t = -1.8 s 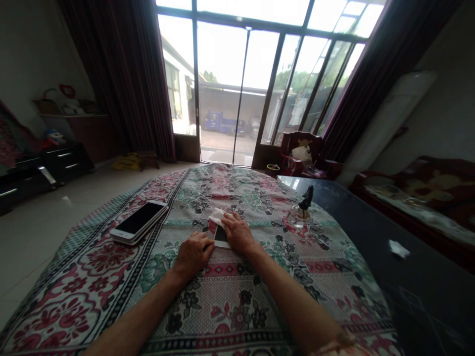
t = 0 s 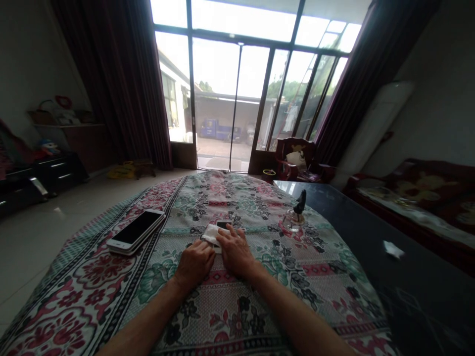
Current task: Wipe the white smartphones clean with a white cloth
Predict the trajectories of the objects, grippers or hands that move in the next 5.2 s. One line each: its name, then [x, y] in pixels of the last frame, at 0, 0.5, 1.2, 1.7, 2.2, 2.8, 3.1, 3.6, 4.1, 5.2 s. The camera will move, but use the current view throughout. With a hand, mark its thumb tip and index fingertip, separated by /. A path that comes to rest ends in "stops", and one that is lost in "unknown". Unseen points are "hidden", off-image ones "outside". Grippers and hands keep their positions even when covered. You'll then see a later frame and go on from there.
white cloth: [213, 234] [222, 229] [221, 235] [231, 244] [229, 228] [231, 238] [231, 241] [231, 243] [241, 241] [232, 236]
left hand: [213, 251]/[210, 259] [203, 241]/[204, 247] [212, 249]/[208, 245] [211, 249]/[211, 238] [212, 249]/[209, 231] [210, 248]/[208, 232] [210, 231]/[217, 228] [214, 231]/[217, 226] [215, 231]/[217, 227] [208, 228]/[215, 227]
right hand: [222, 247]/[214, 240] [230, 239]/[221, 233] [230, 245]/[222, 243] [225, 255]/[217, 253] [222, 231]/[216, 234] [226, 248]/[216, 249] [228, 250]/[217, 251] [222, 254]/[217, 258] [232, 248]/[227, 255] [225, 243]/[223, 253]

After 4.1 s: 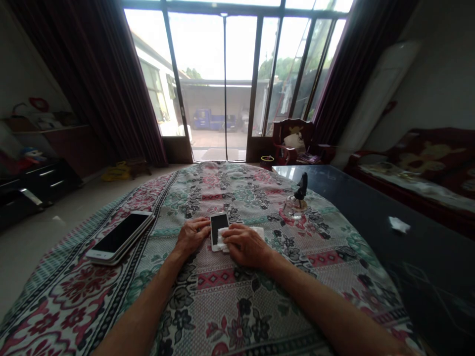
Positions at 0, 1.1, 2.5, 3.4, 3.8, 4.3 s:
white cloth: [237, 236] [228, 232] [231, 228] [223, 218] [225, 230] [225, 242]
left hand: [210, 227]/[212, 223] [202, 225]/[209, 223] [209, 229]/[212, 224] [208, 230]/[214, 225] [201, 226]/[209, 222] [199, 225]/[209, 222]
right hand: [228, 245]/[223, 253] [220, 240]/[219, 251] [228, 233]/[220, 234] [218, 219]/[211, 222] [216, 236]/[211, 241] [220, 249]/[210, 251]

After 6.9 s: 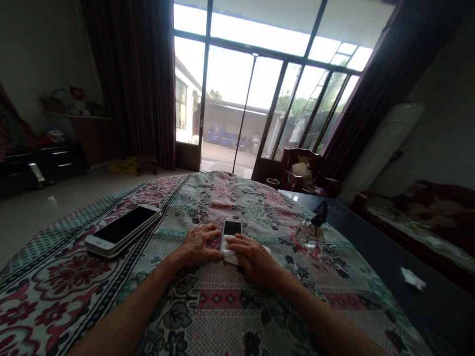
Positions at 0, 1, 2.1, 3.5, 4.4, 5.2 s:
white cloth: [239, 253] [234, 235] [233, 227] [236, 226] [237, 229] [246, 254]
right hand: [236, 253]/[223, 248] [232, 239]/[220, 235] [232, 227]/[226, 228] [236, 227]/[228, 226] [231, 227]/[222, 225] [239, 256]/[227, 251]

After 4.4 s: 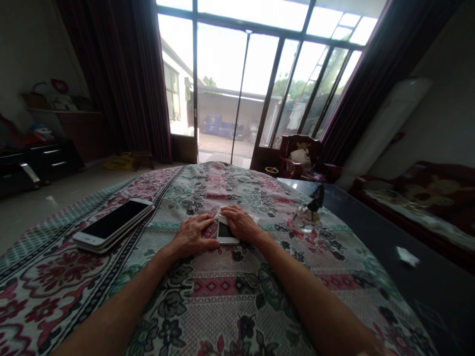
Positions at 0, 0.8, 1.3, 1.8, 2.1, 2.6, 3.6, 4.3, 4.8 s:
small white smartphone: [228, 227] [226, 227] [227, 226] [226, 227] [225, 226] [227, 233] [229, 236] [228, 233] [228, 237]
white cloth: [232, 218] [240, 242] [241, 241] [243, 240] [242, 242] [239, 248] [233, 222] [232, 225] [232, 226]
left hand: [217, 243]/[215, 220] [216, 243]/[217, 220] [215, 242]/[218, 222] [214, 217]/[220, 214] [216, 211]/[222, 208] [217, 218]/[221, 215] [216, 219]/[221, 217] [216, 218]/[221, 217] [213, 217]/[220, 217]
right hand: [226, 217]/[216, 215] [233, 244]/[221, 240] [235, 246]/[221, 242] [235, 246]/[222, 244] [236, 246]/[222, 242] [235, 254]/[222, 253] [227, 221]/[219, 224] unknown

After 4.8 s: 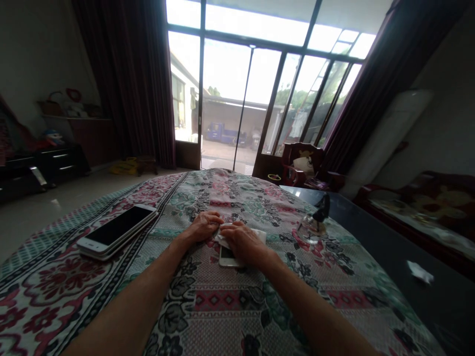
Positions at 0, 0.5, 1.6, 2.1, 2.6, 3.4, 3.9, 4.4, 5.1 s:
white cloth: [236, 236] [238, 232] [251, 264] [245, 235] [245, 237] [237, 232] [232, 250] [234, 231] [237, 232]
left hand: [216, 226]/[224, 226] [218, 226]/[223, 226] [223, 227]/[225, 226] [222, 227]/[225, 225] [222, 227]/[225, 225] [217, 224]/[223, 224] [216, 224]/[222, 225] [216, 224]/[222, 225] [232, 264]/[216, 233]
right hand: [228, 238]/[223, 245] [232, 234]/[221, 234] [244, 270]/[230, 271] [238, 234]/[228, 235] [235, 239]/[227, 242] [231, 232]/[224, 231] [224, 251]/[216, 252] [232, 232]/[223, 227] [233, 233]/[227, 227]

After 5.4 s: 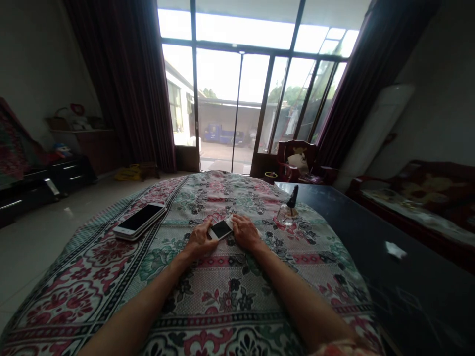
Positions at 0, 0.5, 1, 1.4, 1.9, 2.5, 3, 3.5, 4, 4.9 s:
white cloth: [236, 222] [235, 221] [220, 230] [239, 218] [223, 229] [238, 223] [229, 230] [235, 229] [238, 223] [235, 219]
left hand: [215, 239]/[216, 218] [217, 237]/[215, 222] [216, 237]/[216, 225] stops
right hand: [234, 222]/[229, 219] [237, 224]/[232, 220] [223, 231]/[215, 227] [238, 225]/[232, 222] [219, 236]/[213, 233] [239, 227]/[231, 226] [231, 233]/[223, 233] [235, 232]/[229, 233] [239, 228]/[233, 226] [238, 226]/[230, 221]

